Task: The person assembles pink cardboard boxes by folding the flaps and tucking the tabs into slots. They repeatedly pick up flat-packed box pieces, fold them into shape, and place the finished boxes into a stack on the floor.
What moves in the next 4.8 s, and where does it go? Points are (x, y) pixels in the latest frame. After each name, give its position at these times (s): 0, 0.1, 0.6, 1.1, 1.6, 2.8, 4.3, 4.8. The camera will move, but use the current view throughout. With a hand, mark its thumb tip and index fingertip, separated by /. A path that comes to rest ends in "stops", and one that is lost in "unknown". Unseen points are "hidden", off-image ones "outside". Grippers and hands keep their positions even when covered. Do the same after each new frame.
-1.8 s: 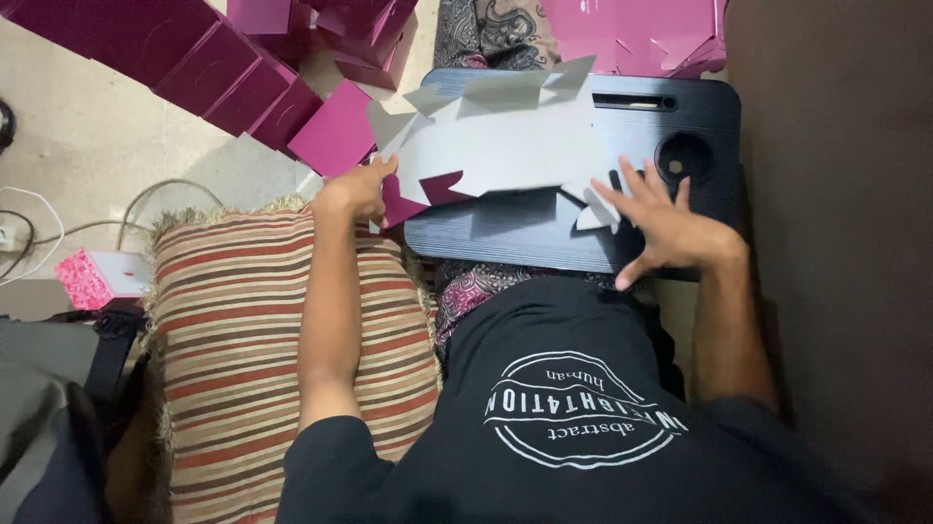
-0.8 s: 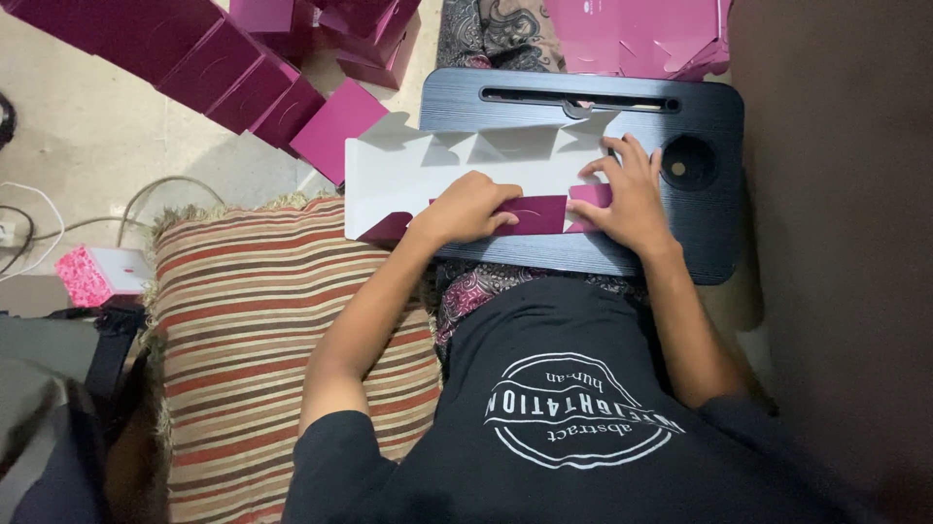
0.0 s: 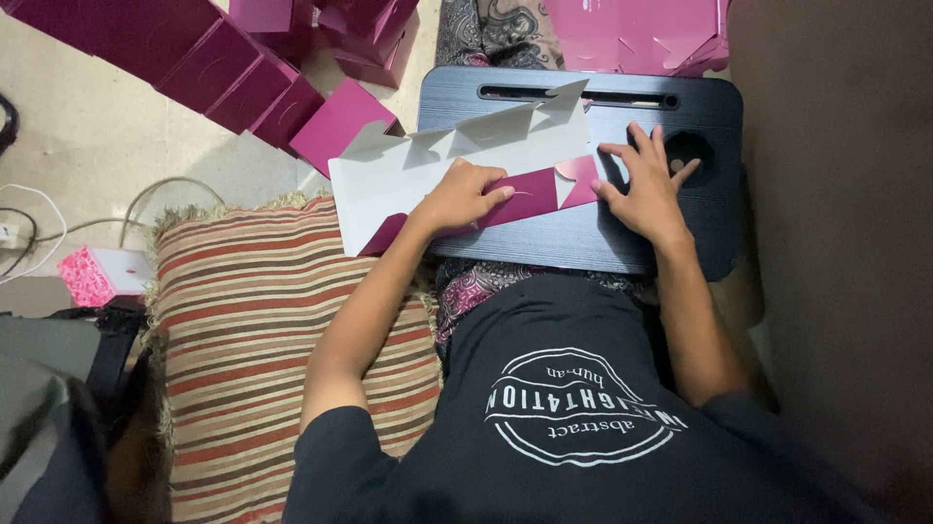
pink cardboard box: (466, 167) (464, 168) (468, 187) (452, 205) (547, 138) (571, 155) (528, 141) (527, 138)
left hand: (509, 192)/(503, 198) (508, 191)/(501, 196) (532, 211)/(526, 213) (540, 235)/(543, 177) (511, 173)/(472, 109) (548, 217)/(561, 181) (443, 167)/(455, 183) (446, 166)/(456, 181)
right hand: (594, 187)/(602, 153) (581, 193)/(599, 162) (554, 189)/(561, 185) (547, 204)/(543, 177) (627, 173)/(626, 160) (585, 191)/(586, 176) (584, 164)/(606, 117) (579, 192)/(582, 131)

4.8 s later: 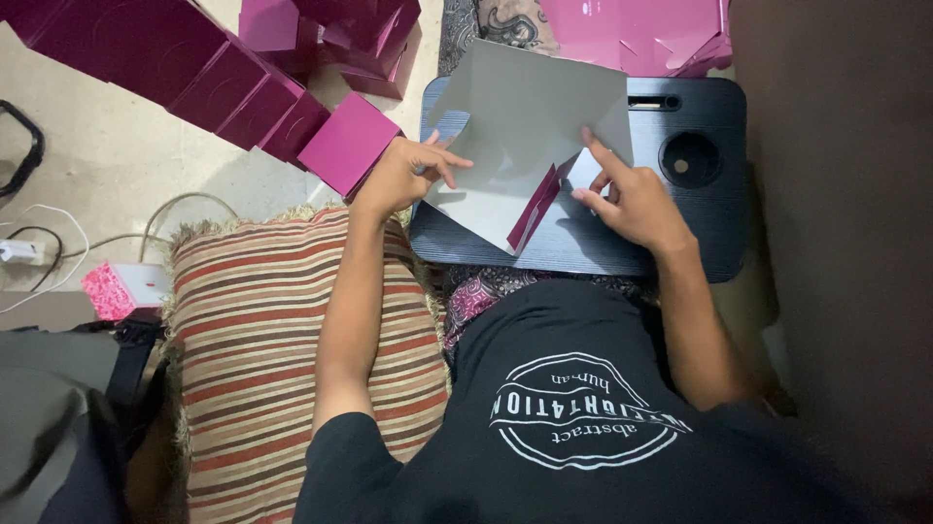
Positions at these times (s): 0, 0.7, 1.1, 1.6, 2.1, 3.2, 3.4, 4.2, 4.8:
pink cardboard box: (525, 143) (537, 151) (518, 149) (490, 147) (545, 121) (521, 138) (513, 144) (548, 235) (549, 257)
left hand: (446, 173)/(456, 188) (493, 197)/(497, 176) (530, 226)/(534, 180) (532, 232)/(542, 171) (533, 198)/(509, 191) (529, 211)/(530, 200) (474, 146)/(442, 102) (505, 199)/(511, 185) (522, 217)/(530, 216)
right hand: (579, 195)/(580, 134) (554, 190)/(564, 181) (546, 188)/(552, 176) (528, 209)/(529, 190) (561, 181)/(577, 179) (546, 194)/(592, 191) (540, 228)/(625, 137) (636, 167)/(622, 167) (568, 223)/(581, 198)

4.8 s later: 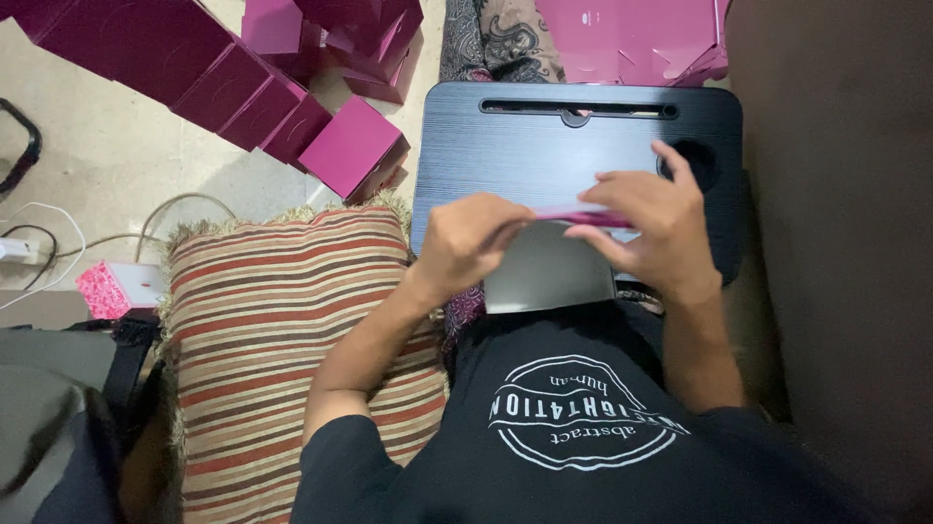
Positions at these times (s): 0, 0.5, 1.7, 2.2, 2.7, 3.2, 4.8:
pink cardboard box: (551, 259) (554, 257) (544, 214) (549, 173) (556, 174) (550, 151) (345, 127)
left hand: (524, 219)/(532, 219) (496, 220)/(535, 206) (469, 201)/(489, 160) (484, 173)/(495, 136) (485, 179)/(508, 155) (492, 190)/(512, 171) (354, 183)/(289, 124)
right hand: (569, 226)/(583, 202) (601, 230)/(569, 218) (601, 186)/(620, 209) (593, 174)/(615, 192) (609, 199)/(638, 198) (578, 182)/(579, 178) (571, 178)/(561, 152)

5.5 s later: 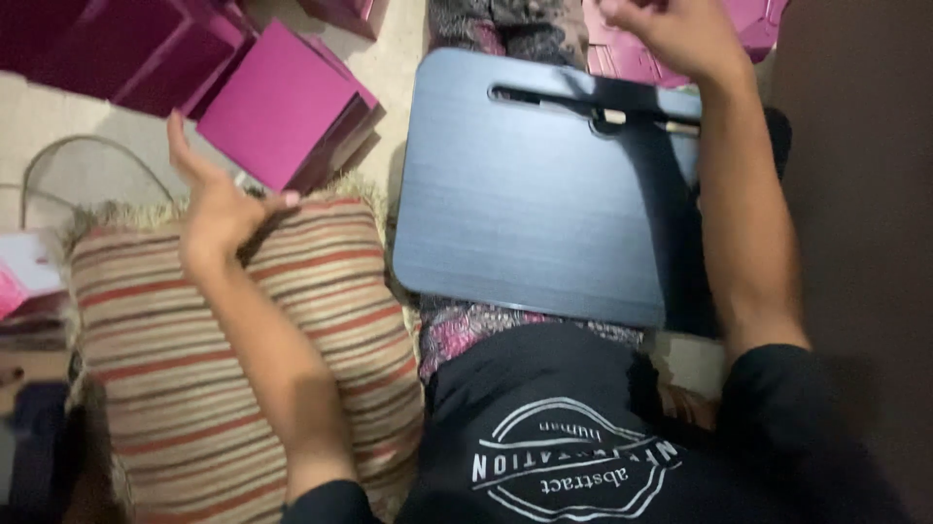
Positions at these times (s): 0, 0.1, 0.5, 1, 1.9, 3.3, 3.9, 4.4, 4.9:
pink cardboard box: (656, 47) (656, 47) (656, 47) outside outside (531, 257) (559, 317) (548, 304) (541, 320)
left hand: (299, 195)/(165, 120) (291, 199)/(220, 195) (293, 221)/(261, 254) (312, 214)/(275, 208) (295, 231)/(282, 250) (365, 167)/(378, 144) (473, 269)/(525, 245) (488, 271)/(499, 240) (495, 287)/(527, 242)

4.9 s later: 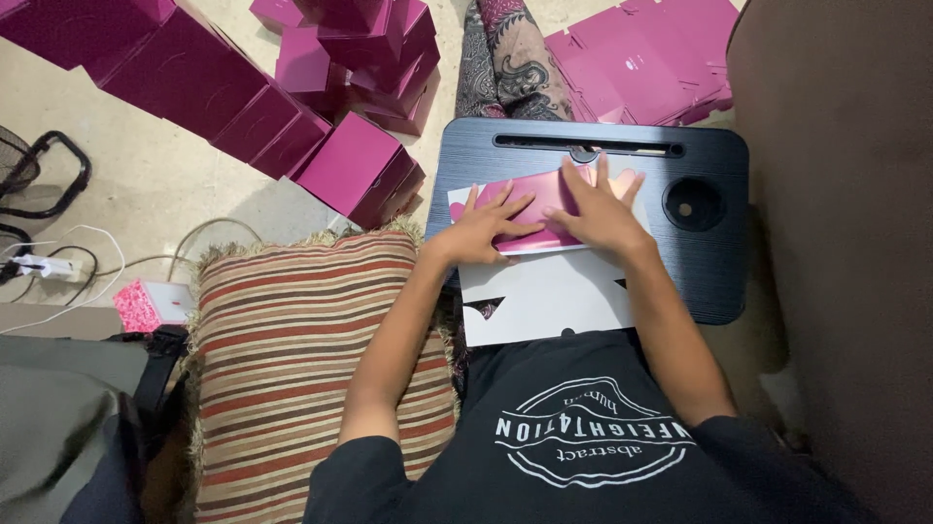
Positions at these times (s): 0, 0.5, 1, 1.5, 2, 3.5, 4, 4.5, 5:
pink cardboard box: (542, 255) (529, 254) (512, 250) (523, 235) (544, 241) (522, 248) (533, 243) (527, 216) (530, 194)
left hand: (516, 267)/(541, 228) (468, 195)/(506, 179) (447, 184)/(481, 176) (488, 298)/(507, 222) (452, 252)/(511, 205) (456, 222)/(465, 195) (454, 173)/(463, 182) (425, 171)/(409, 154) (529, 325)/(571, 259)
right hand: (544, 211)/(565, 161) (540, 245)/(554, 177) (523, 318)/(520, 276) (527, 270)/(528, 241) (555, 354)/(514, 325) (609, 210)/(599, 195) (626, 181)/(624, 165) (617, 186)/(627, 159) (615, 177)/(629, 150)

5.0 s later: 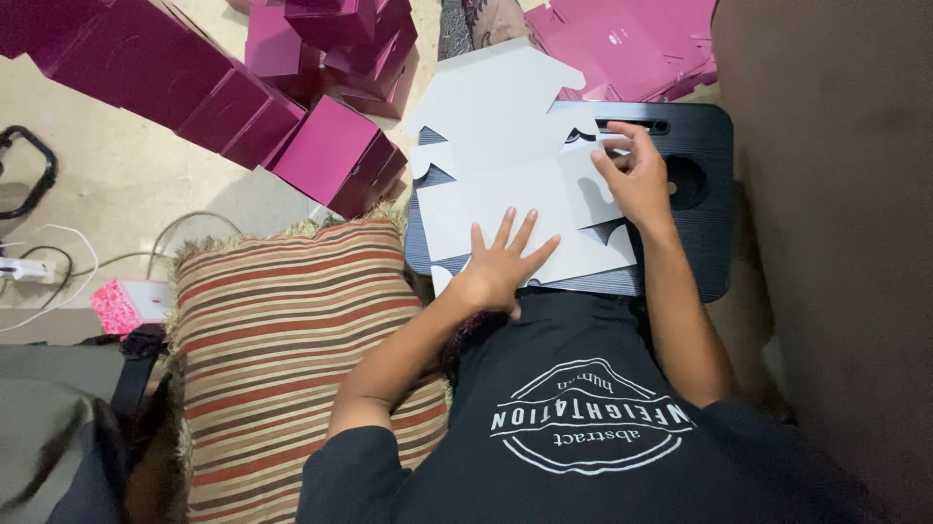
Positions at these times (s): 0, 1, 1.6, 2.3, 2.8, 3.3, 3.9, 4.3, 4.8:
pink cardboard box: (510, 175) (460, 138) (458, 142) (464, 173) (464, 207) (465, 212) (455, 230) (482, 237) (486, 239)
left hand: (514, 308)/(554, 240) (500, 187)/(501, 154) (499, 186)/(500, 155) (557, 287)/(562, 217) (545, 274)/(559, 223) (523, 262)/(544, 229) (498, 185)/(489, 119) (489, 198)/(494, 193) (479, 215)/(492, 208)
right hand: (596, 154)/(610, 126) (514, 229)/(503, 197) (539, 207)/(553, 150) (574, 162)/(580, 173) (581, 163)/(560, 155) (550, 196)/(541, 158) (509, 243)/(514, 184) (536, 192)/(549, 127) (501, 215)/(521, 166)

